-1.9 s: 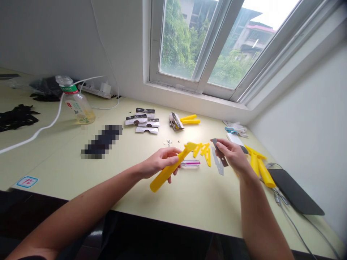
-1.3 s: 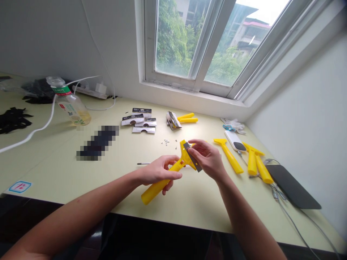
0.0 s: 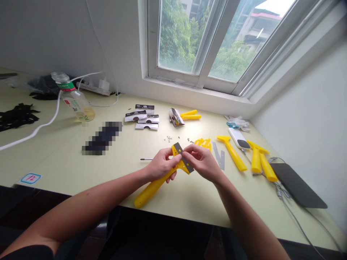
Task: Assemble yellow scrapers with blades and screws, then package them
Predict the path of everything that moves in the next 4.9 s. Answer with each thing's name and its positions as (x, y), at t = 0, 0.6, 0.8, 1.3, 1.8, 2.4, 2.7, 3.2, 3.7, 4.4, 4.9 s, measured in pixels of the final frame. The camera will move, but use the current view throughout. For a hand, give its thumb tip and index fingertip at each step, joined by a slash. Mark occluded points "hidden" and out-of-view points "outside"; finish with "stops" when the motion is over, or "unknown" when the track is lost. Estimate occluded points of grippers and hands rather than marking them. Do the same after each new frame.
gray metal blade: (184, 157) (183, 159) (182, 157) (182, 157) (177, 151) (178, 153) (180, 155) (180, 155) (180, 154) (181, 153) (185, 155)
yellow clamp plate: hidden hidden hidden hidden hidden (206, 137) (193, 147) (188, 153) (180, 158) stops
left hand: (184, 155)/(182, 158) (185, 156)/(180, 160) (184, 154)/(180, 158) (185, 155)/(179, 159) (180, 149)/(176, 154) (180, 150)/(178, 155) (181, 152)/(180, 156) (181, 150)/(180, 158) (181, 150)/(179, 158) (183, 154)/(179, 159) (185, 158)/(181, 163)
right hand: (182, 154)/(183, 158) (182, 155)/(182, 158) (183, 157)/(180, 156) (182, 158)/(182, 158) (203, 144)/(197, 138) (206, 139)/(201, 137) (198, 144)/(189, 142) (188, 153)/(187, 150) (181, 156)/(180, 154) (180, 156)/(182, 158) (183, 153)/(184, 158)

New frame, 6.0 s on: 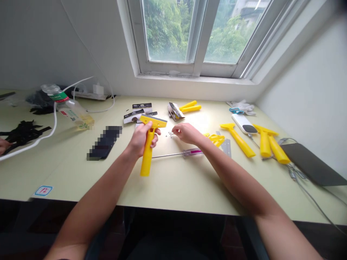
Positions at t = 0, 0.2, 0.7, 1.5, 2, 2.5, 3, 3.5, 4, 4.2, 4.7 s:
yellow scraper handle: (147, 148) (148, 148) (155, 158) (157, 167) (158, 167) (159, 170) (159, 171) (158, 165) (159, 159) (158, 157) (152, 151)
gray metal blade: (156, 118) (156, 119) (168, 129) hidden hidden (186, 151) (186, 150) (185, 150) (186, 147) (185, 145) (159, 119)
yellow clamp plate: (153, 122) (153, 123) (166, 134) (173, 141) (175, 143) (179, 147) (179, 147) (180, 147) (181, 144) (180, 143) (158, 124)
left hand: (156, 124)/(157, 128) (155, 122)/(155, 126) (167, 132)/(167, 136) (174, 138)/(174, 142) (176, 140)/(175, 148) (180, 144)/(178, 153) (180, 144)/(179, 150) (179, 146)/(175, 142) (174, 151)/(180, 149) (170, 150)/(177, 147) (164, 132)/(163, 127)
right hand: (177, 132)/(174, 134) (173, 135)/(171, 136) (175, 141)/(175, 141) (172, 136)/(169, 137) (170, 137)/(171, 136) (174, 142)/(167, 137) (172, 142)/(165, 134) (175, 142)/(166, 131) (177, 138)/(173, 126) (178, 138)/(172, 126) (184, 139)/(181, 139)

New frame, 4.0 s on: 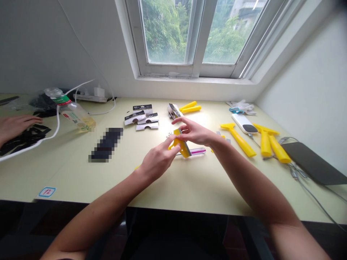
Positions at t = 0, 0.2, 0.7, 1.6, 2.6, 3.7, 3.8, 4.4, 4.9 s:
yellow scraper handle: (160, 159) (158, 158) (152, 151) (163, 163) (159, 161) (157, 158) stops
gray metal blade: (187, 147) (185, 145) (158, 119) (172, 131) (166, 129) (160, 127) stops
yellow clamp plate: (182, 144) (180, 143) (158, 124) (172, 136) (165, 133) (160, 132) stops
screwdriver with clear purple handle: (188, 152) (188, 152) (188, 152) (188, 152) (185, 154) (218, 133) (218, 133) (210, 143) (213, 135)
small metal screw: hidden hidden (180, 139) (182, 139) (174, 134) (168, 133) stops
left hand: (174, 151)/(180, 149) (171, 150)/(178, 147) (164, 132)/(163, 128) (179, 143)/(178, 142) (174, 139)/(171, 139) (170, 136)/(164, 137) (170, 136)/(164, 137) (167, 138)/(165, 137) (167, 137)/(164, 137)
right hand: (177, 138)/(173, 126) (178, 138)/(172, 126) (184, 139)/(181, 139) (185, 139)/(184, 141) (193, 155)/(191, 153) (230, 130)/(234, 130) (229, 130)/(235, 131) (222, 152)/(226, 148) (228, 132)/(239, 125)

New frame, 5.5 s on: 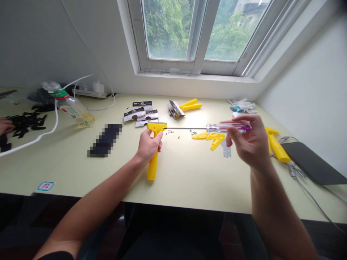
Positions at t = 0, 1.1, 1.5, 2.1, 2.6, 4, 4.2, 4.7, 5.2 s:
yellow scraper handle: (155, 153) (154, 155) (155, 154) (154, 154) (153, 152) (149, 150) (143, 143) (149, 144) (153, 150)
screwdriver with clear purple handle: (209, 129) (212, 129) (213, 130) (211, 129) (208, 129) (204, 130) (208, 125) (171, 150) (172, 149)
left hand: (165, 132)/(161, 132) (167, 134)/(163, 133) (167, 133)/(163, 134) (166, 132)/(163, 133) (165, 131)/(161, 132) (162, 130)/(159, 131) (146, 118)/(146, 122) (146, 119)/(150, 120) (160, 125)/(155, 124)

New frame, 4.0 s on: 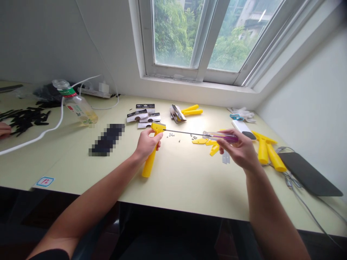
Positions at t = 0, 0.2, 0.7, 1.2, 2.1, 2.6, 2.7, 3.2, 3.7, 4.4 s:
yellow scraper handle: (151, 152) (146, 144) (151, 145) (155, 152) (161, 161) (162, 160) (165, 158) (168, 151) (163, 151) (170, 160)
gray metal blade: (159, 123) (160, 123) (160, 123) (161, 123) (175, 131) (179, 134) (182, 132) (181, 132) (177, 124) (184, 132)
yellow clamp plate: (158, 128) (159, 128) (160, 128) (161, 128) (173, 135) (177, 138) (179, 136) (179, 135) (174, 128) (183, 137)
screwdriver with clear purple handle: (205, 135) (209, 131) (171, 153) stops
small metal nut: hidden hidden hidden (156, 127) (170, 134) (173, 135) (176, 133) (174, 131) hidden hidden
left hand: (165, 133)/(161, 134) (150, 120)/(150, 124) (150, 121)/(154, 122) (163, 128)/(159, 126) (179, 140)/(172, 137) (180, 143)/(178, 136) (179, 145)/(174, 129) (170, 144)/(181, 139) (174, 138)/(171, 131) (183, 148)/(181, 141)
right hand: (216, 141)/(218, 135) (222, 135)/(222, 129) (182, 164)/(176, 161) (168, 135)/(168, 138) (181, 143)/(183, 146) (181, 143)/(179, 140) (183, 141)/(181, 137) (190, 134)/(183, 132) (182, 140)/(182, 144) (185, 138)/(183, 139)

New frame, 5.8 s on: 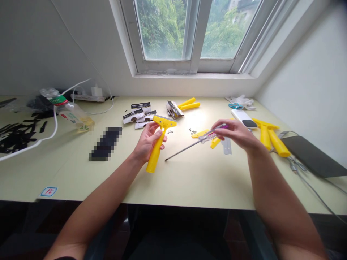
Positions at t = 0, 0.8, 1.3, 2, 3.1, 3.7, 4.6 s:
yellow scraper handle: (157, 147) (161, 152) (161, 152) (161, 152) (157, 147) stops
gray metal blade: (166, 118) (170, 124) (170, 125) (169, 124) (162, 120) stops
yellow clamp plate: (165, 122) (170, 129) (170, 130) (168, 129) (161, 124) stops
screwdriver with clear purple handle: (202, 140) (216, 120) (213, 120) (212, 120) (206, 121) stops
small metal screw: (160, 121) (167, 127) (167, 128) (167, 127) (161, 124) stops
left hand: (164, 131)/(160, 124) (170, 136)/(168, 130) (170, 136)/(167, 131) (170, 136)/(166, 130) (166, 132)/(159, 128) stops
right hand: (214, 131)/(213, 132) (237, 110)/(238, 118) (234, 109)/(235, 118) (232, 108)/(232, 119) (222, 118)/(225, 113) (222, 120)/(228, 110) (222, 119)/(226, 114)

